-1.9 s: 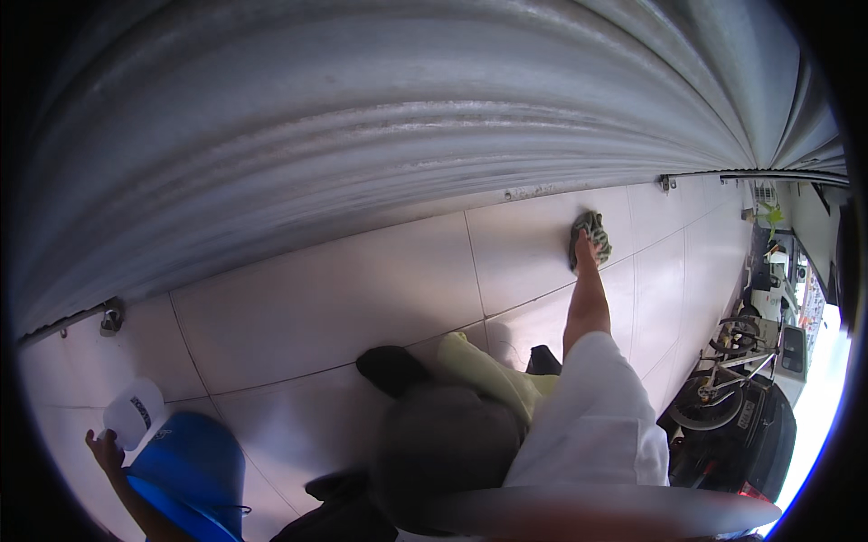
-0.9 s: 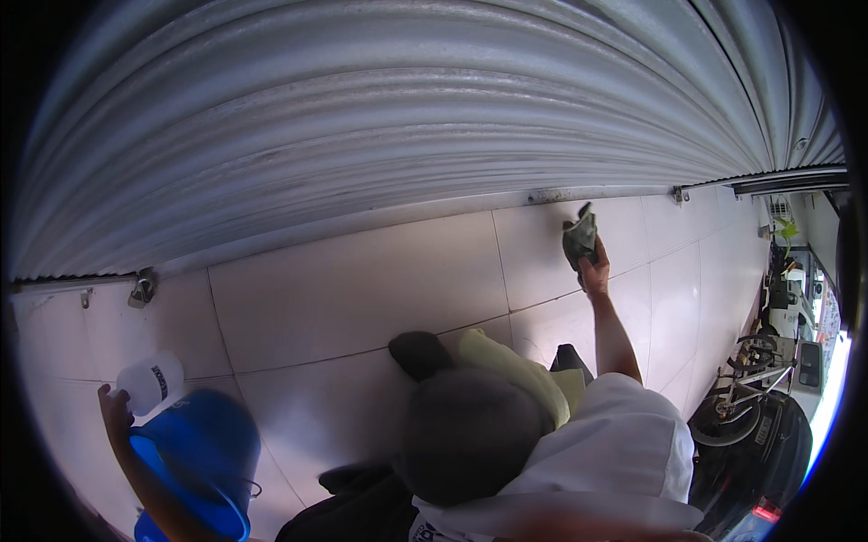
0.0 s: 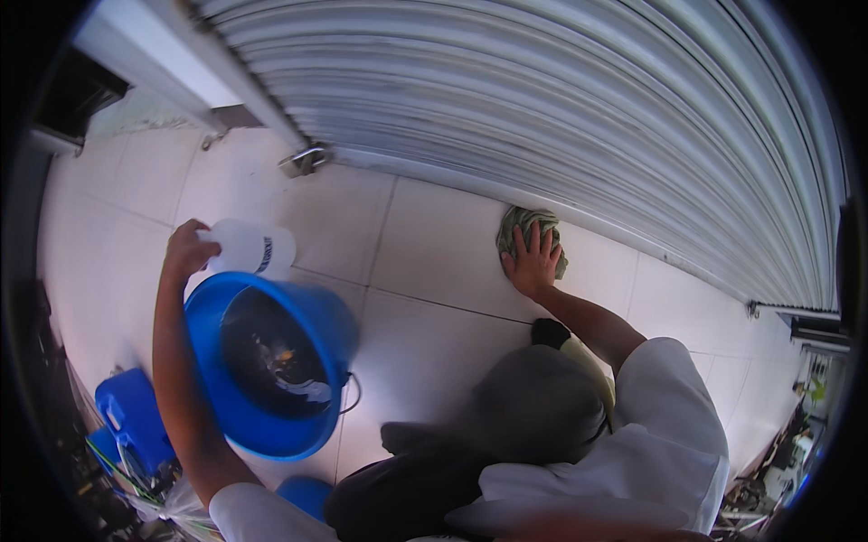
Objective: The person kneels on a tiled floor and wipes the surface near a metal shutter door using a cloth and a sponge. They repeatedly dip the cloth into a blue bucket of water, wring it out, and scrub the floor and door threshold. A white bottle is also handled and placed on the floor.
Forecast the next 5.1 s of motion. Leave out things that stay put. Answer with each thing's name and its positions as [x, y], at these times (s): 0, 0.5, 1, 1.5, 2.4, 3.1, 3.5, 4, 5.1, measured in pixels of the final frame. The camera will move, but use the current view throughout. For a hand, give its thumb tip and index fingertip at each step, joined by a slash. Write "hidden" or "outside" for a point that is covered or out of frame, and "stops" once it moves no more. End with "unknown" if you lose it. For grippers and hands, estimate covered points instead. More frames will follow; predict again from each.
green cloth: [530, 234] [517, 232] [356, 195] [336, 201] [344, 208] [344, 208] [344, 208] hidden hidden
white plastic bottle: [247, 249] [210, 274] [214, 278] [199, 275] [180, 302] [149, 364] [151, 370] [149, 348] [138, 326]
blue bucket of water: [269, 363] [269, 363] [269, 363] [269, 363] [270, 350] [193, 265] [150, 234] [140, 218] [136, 222]
white bottle cap: hidden hidden [189, 277] [171, 285] [160, 305] hidden hidden hidden [108, 331]
left hand: [213, 249]/[206, 232] [199, 273]/[176, 248] [202, 282]/[172, 252] [186, 319]/[148, 304] [170, 313]/[158, 300] [152, 372]/[134, 355] [157, 379]/[136, 361] [151, 354]/[130, 345] [118, 330]/[124, 329]
right hand: [508, 257]/[522, 229] [493, 254]/[504, 224] [351, 234]/[343, 203] [341, 240]/[327, 223] [253, 267]/[242, 258] [195, 194]/[191, 187] [156, 174]/[155, 168] [144, 159]/[147, 160] [142, 166]/[141, 166]

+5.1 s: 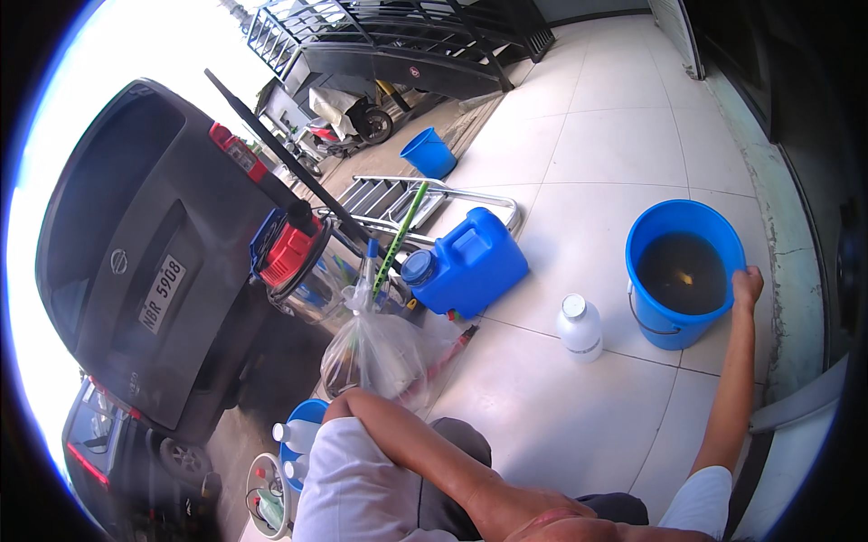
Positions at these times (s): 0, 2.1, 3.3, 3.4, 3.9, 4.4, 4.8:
green cloth: hidden hidden outside [665, 513] [740, 233] [681, 263] [664, 273]
left hand: outside outside [638, 230]/[642, 205] [629, 240]/[633, 214] [623, 260]/[620, 237] stops
right hand: [740, 275]/[739, 271] [747, 265]/[746, 262] outside [661, 526]/[684, 521] [773, 222]/[766, 227] [666, 284]/[669, 284] [664, 288]/[667, 270]

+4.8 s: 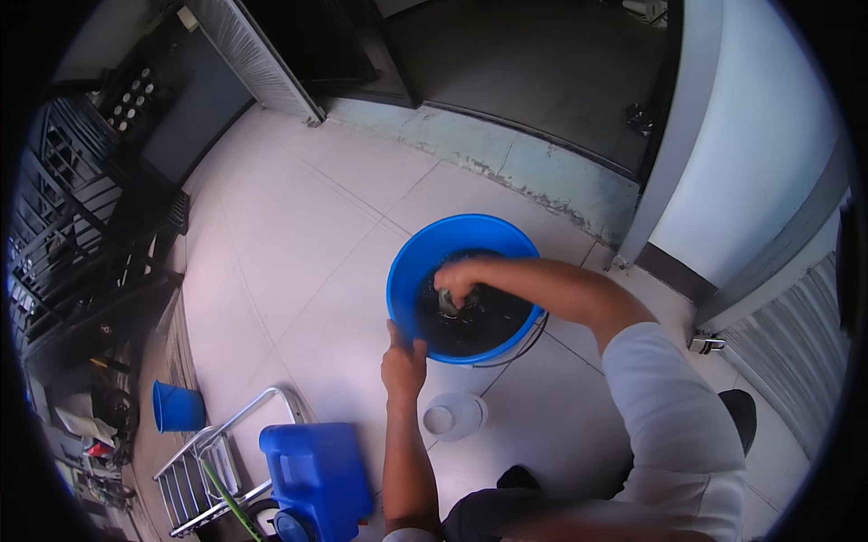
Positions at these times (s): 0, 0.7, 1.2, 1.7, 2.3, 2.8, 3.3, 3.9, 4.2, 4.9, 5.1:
green cloth: [452, 301] [442, 269] [433, 238] [452, 270] [441, 271] [445, 274] [444, 271] [444, 261] [438, 266] [431, 259] [430, 276]
left hand: [420, 339]/[390, 324] [451, 302]/[414, 273] [478, 279]/[445, 255] [464, 283]/[447, 248] [408, 272]/[442, 256] [435, 249]/[425, 243] [411, 254]/[437, 242] [410, 249]/[425, 241] [416, 254]/[431, 248] [406, 245]/[424, 240] [423, 245]/[436, 238]
right hand: [460, 306]/[444, 294] [480, 309]/[474, 304] [419, 204]/[422, 218] [443, 241]/[434, 271] [441, 230]/[428, 248] [458, 246]/[446, 278] [447, 225]/[443, 238] [438, 222]/[433, 231] [431, 250]/[427, 242] [425, 248]/[420, 236] [425, 275]/[411, 268]

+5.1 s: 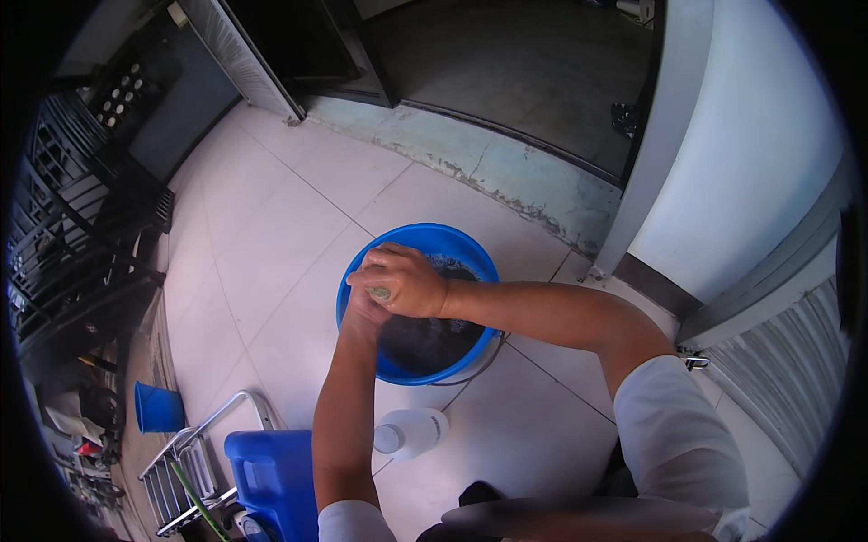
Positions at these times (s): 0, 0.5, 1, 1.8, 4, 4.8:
green cloth: [380, 290] [393, 294] hidden hidden [565, 389] [541, 442]
white plastic bottle: [411, 434] [411, 434] [411, 434] [411, 434] [411, 434] [481, 419]
left hand: [376, 256]/[391, 249] [411, 279]/[429, 268] [420, 278]/[428, 275] [429, 270]/[429, 269] [384, 389]/[341, 352] [477, 435]/[480, 408]
right hand: [371, 291]/[356, 283] [388, 347]/[393, 341] [398, 348]/[398, 341] [386, 339]/[377, 334] [563, 340]/[562, 359] [567, 395]/[550, 369]

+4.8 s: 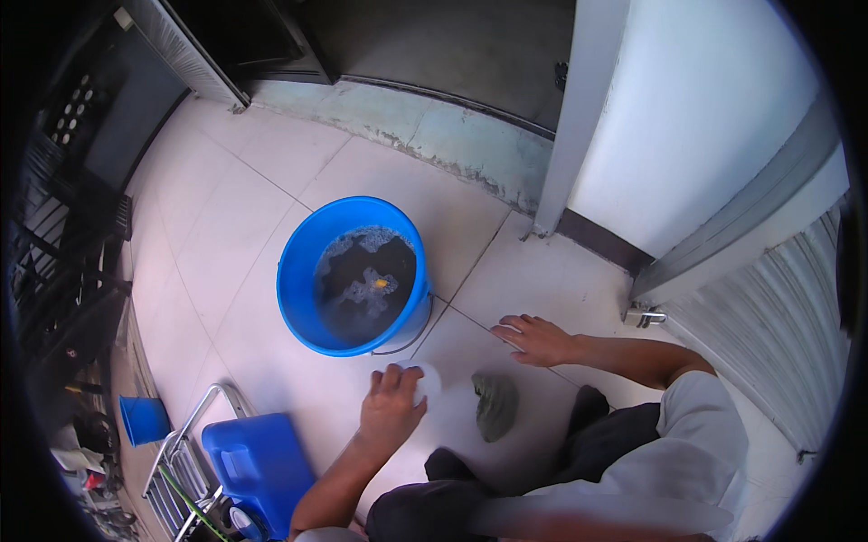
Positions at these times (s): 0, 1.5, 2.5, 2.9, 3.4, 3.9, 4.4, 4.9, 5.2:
white plastic bottle: [422, 385] [522, 292] [498, 295] [470, 307] [483, 308] [488, 311] [488, 315] [490, 311] [504, 302]
white bottle cap: hidden [511, 281] [557, 268] [555, 275] [570, 287] [573, 289] [571, 294] [576, 290] [590, 280]
left hand: [423, 401]/[420, 374] [542, 311]/[528, 271] [510, 307]/[499, 277] [521, 307]/[516, 281] [537, 314]/[533, 291] [539, 317]/[537, 298] [541, 317]/[540, 302] [540, 313]/[537, 296] [527, 312]/[523, 281]
right hand: [516, 355]/[496, 330] [532, 300]/[523, 269] [553, 291]/[557, 257] [551, 300]/[548, 265] [563, 309]/[559, 280] [567, 313]/[563, 285] [567, 317]/[561, 290] [569, 312]/[567, 285] [580, 304]/[585, 277]

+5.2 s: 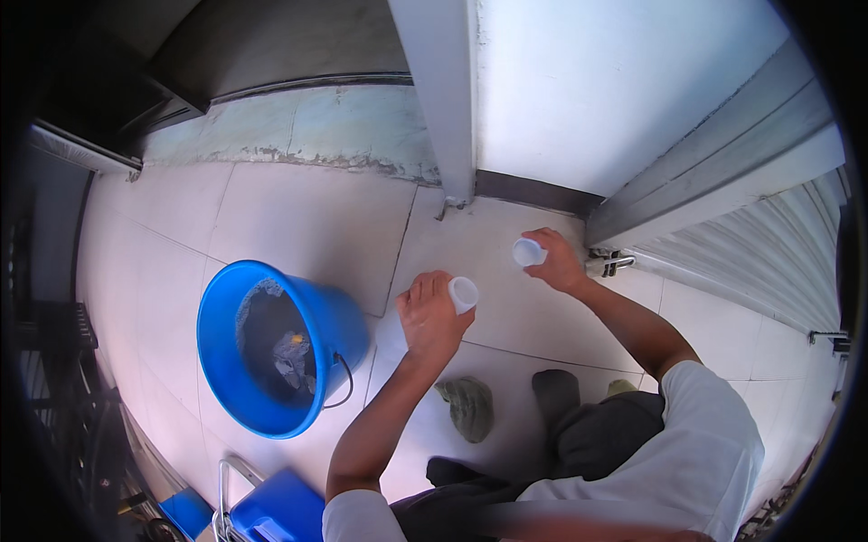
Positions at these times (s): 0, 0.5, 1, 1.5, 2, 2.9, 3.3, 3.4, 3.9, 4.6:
white plastic bottle: [434, 310] [406, 343] [400, 363] [396, 360] [397, 358] [368, 423] [338, 431] stops
white bottle cap: [529, 252] [508, 215] [516, 208] [541, 210] [579, 229] [447, 357] [437, 373] stops
left hand: [466, 308]/[449, 278] [426, 357]/[396, 331] [429, 374]/[392, 352] [421, 376]/[386, 351] [422, 375]/[387, 349] [393, 437]/[352, 421] [356, 437]/[319, 433] [355, 440]/[312, 429] [257, 421]/[224, 406] [269, 357]/[235, 339]
right hand: [529, 270]/[525, 238] [511, 228]/[513, 200] [519, 220]/[523, 191] [541, 216]/[555, 190] [579, 216]/[601, 197] [469, 360]/[449, 331] [409, 309]/[386, 284] [340, 324]/[316, 306] [323, 355]/[319, 347] [326, 335]/[324, 327]

